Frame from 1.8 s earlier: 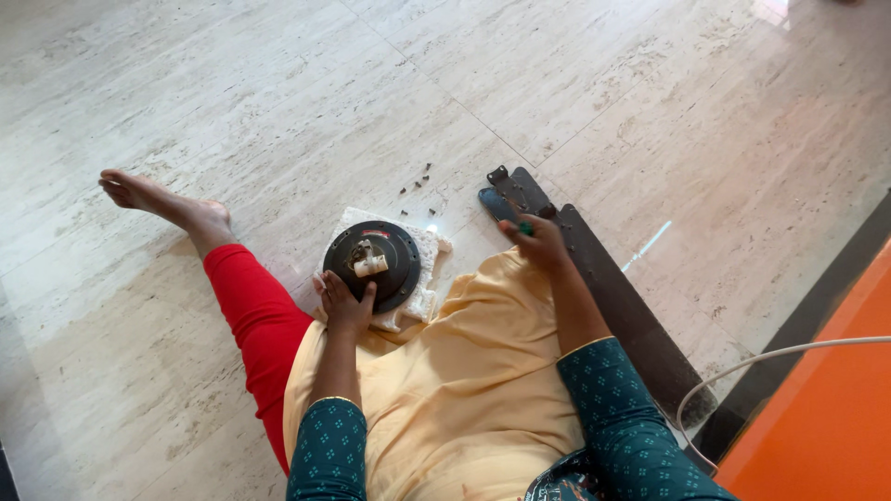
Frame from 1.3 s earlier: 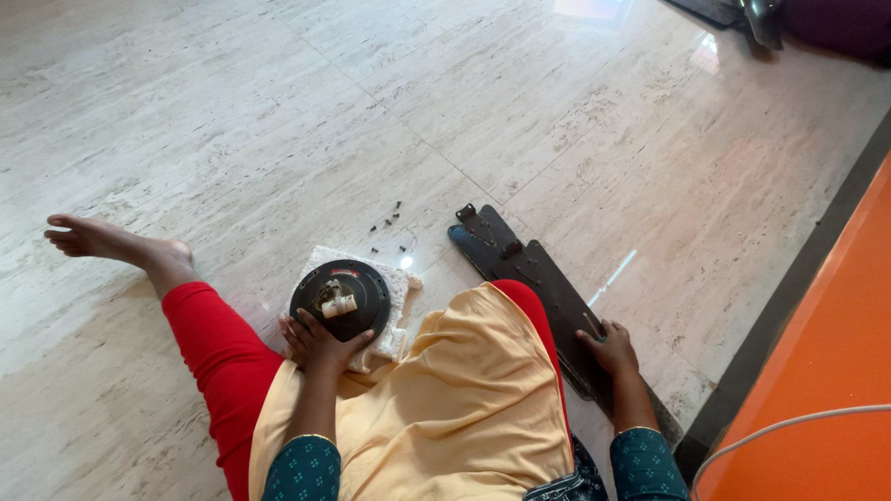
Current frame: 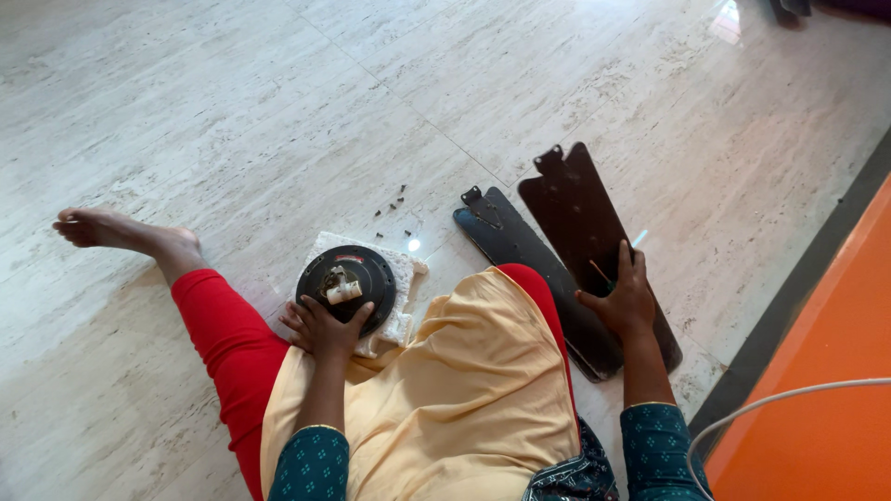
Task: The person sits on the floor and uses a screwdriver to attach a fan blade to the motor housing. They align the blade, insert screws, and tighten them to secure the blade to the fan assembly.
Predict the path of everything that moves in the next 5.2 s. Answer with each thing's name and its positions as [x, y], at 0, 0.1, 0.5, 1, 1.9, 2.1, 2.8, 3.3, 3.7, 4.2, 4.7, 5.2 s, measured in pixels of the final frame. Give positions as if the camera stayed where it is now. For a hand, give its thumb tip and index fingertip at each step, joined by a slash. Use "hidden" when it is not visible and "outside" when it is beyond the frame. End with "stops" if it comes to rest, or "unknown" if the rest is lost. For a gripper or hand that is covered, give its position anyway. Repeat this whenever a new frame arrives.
green-handled screwdriver: [606, 278] [596, 270] [532, 286] [477, 300] [458, 295] [497, 273] [484, 278] stops
dark fan blade: [599, 250] [586, 240] [517, 268] [512, 254] [478, 250] [478, 250] [480, 248] [479, 251] [472, 243] stops
left hand: [371, 307]/[300, 295] [367, 299]/[305, 280] [405, 298]/[411, 286] [409, 290]/[416, 285] [395, 290]/[401, 285] [400, 292]/[399, 285] [406, 292]/[412, 290] [402, 293]/[409, 290] [399, 293]/[406, 286] [398, 295]/[407, 289] stops
right hand: [576, 297]/[627, 239] [572, 293]/[617, 225] [525, 309]/[517, 236] [461, 294]/[460, 270] [442, 293]/[440, 283] [492, 250]/[476, 254] [477, 257]/[465, 264] stops

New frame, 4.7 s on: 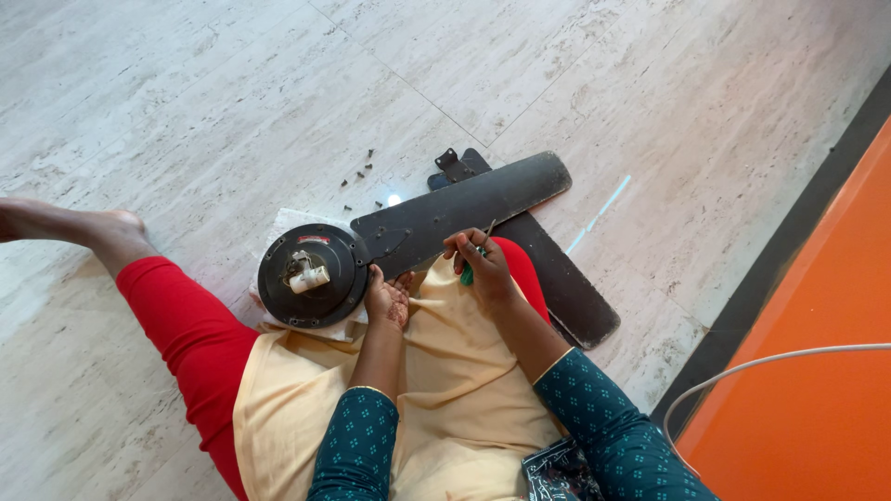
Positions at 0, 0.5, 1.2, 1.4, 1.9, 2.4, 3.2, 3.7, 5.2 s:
green-handled screwdriver: [476, 257] [477, 257] [472, 249] [449, 205] [358, 184] [368, 193] [358, 203] [350, 245] [362, 246]
left hand: [372, 264]/[388, 261] [369, 266]/[393, 260] [376, 271]/[388, 264] [380, 271]/[396, 268] [400, 276]/[413, 276] [398, 279]/[417, 284] [386, 277]/[409, 281] [389, 276]/[403, 277] [414, 275]/[418, 275]
right hand: [461, 237]/[449, 244] [463, 236]/[450, 244] [459, 229]/[445, 240] [431, 188]/[421, 203] [371, 179]/[353, 166] [378, 186]/[375, 187] [351, 208]/[356, 203] [351, 246]/[350, 244] [360, 242]/[353, 235]

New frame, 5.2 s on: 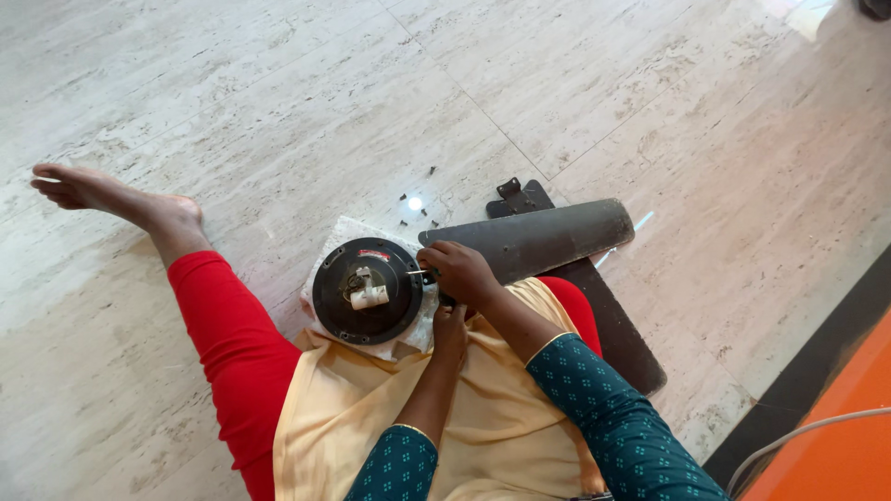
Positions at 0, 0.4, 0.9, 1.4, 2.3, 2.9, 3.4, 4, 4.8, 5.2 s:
green-handled screwdriver: [429, 271] [424, 280] [438, 254] [435, 265] [435, 267] [448, 247] [447, 253] [446, 258] [440, 257] [439, 257]
right hand: [426, 267]/[421, 259] [423, 271]/[419, 262] [429, 252]/[427, 242] [432, 266]/[429, 258] [433, 267]/[428, 255] [435, 254]/[432, 245] [435, 260]/[431, 248] [432, 267]/[431, 258] [427, 270]/[426, 265] [426, 271]/[425, 264]

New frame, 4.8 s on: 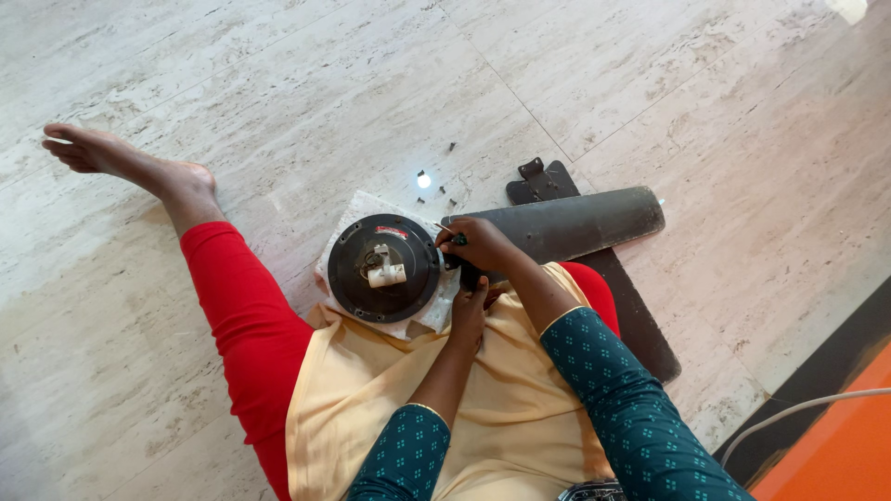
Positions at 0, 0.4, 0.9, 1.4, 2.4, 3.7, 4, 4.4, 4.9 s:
green-handled screwdriver: [454, 237] [453, 236] [454, 238] [451, 238] [449, 224] [441, 226] [433, 229] stops
dark fan blade: [551, 231] [552, 230] [555, 229] [555, 230] [565, 232] [559, 223] [563, 222] [578, 220] [599, 210]

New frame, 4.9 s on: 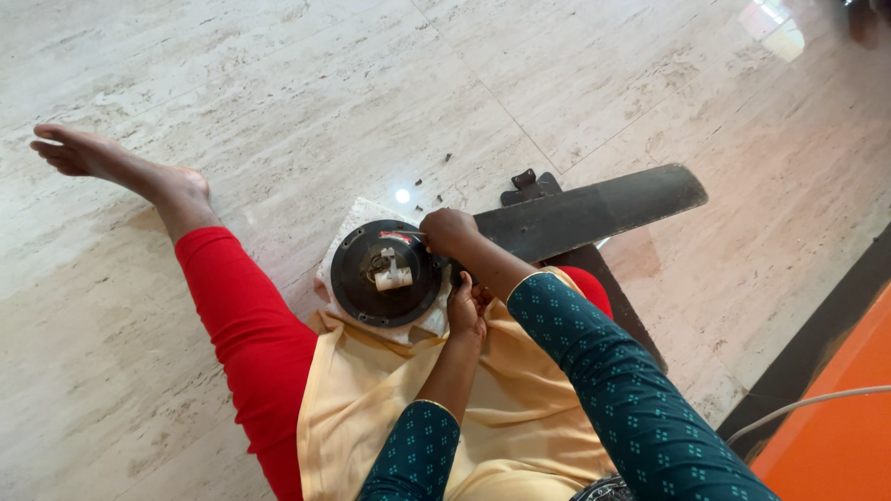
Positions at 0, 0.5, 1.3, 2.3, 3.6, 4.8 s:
green-handled screwdriver: [416, 234] [432, 222] [441, 228] [434, 232] [437, 241] [442, 245]

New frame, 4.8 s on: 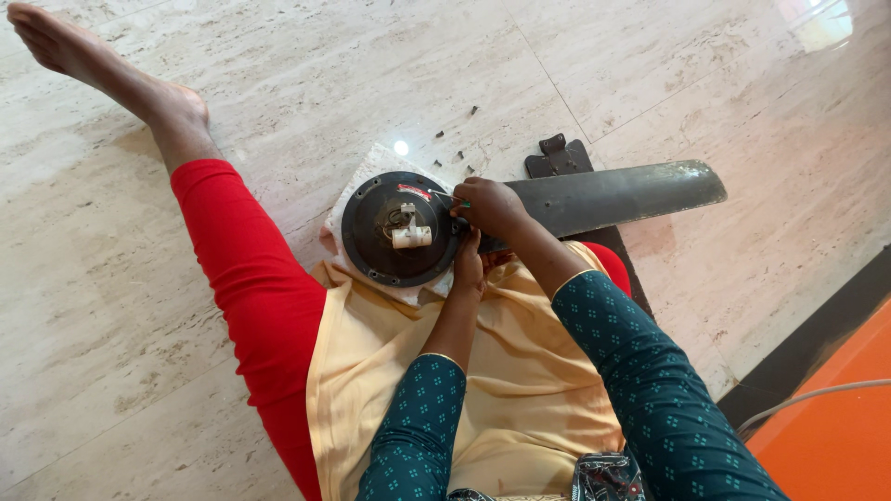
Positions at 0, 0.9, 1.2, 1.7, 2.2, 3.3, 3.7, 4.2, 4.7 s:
green-handled screwdriver: [457, 202] [459, 199] [477, 187] [464, 196] [456, 198] [452, 202] [450, 204] [447, 203] hidden
right hand: [453, 212]/[459, 203] [452, 211]/[458, 202] [474, 211]/[467, 176] [463, 193]/[471, 192] [458, 197]/[463, 195] [466, 197]/[459, 180] [464, 195]/[463, 189] [460, 204]/[445, 176] [434, 202]/[440, 180]

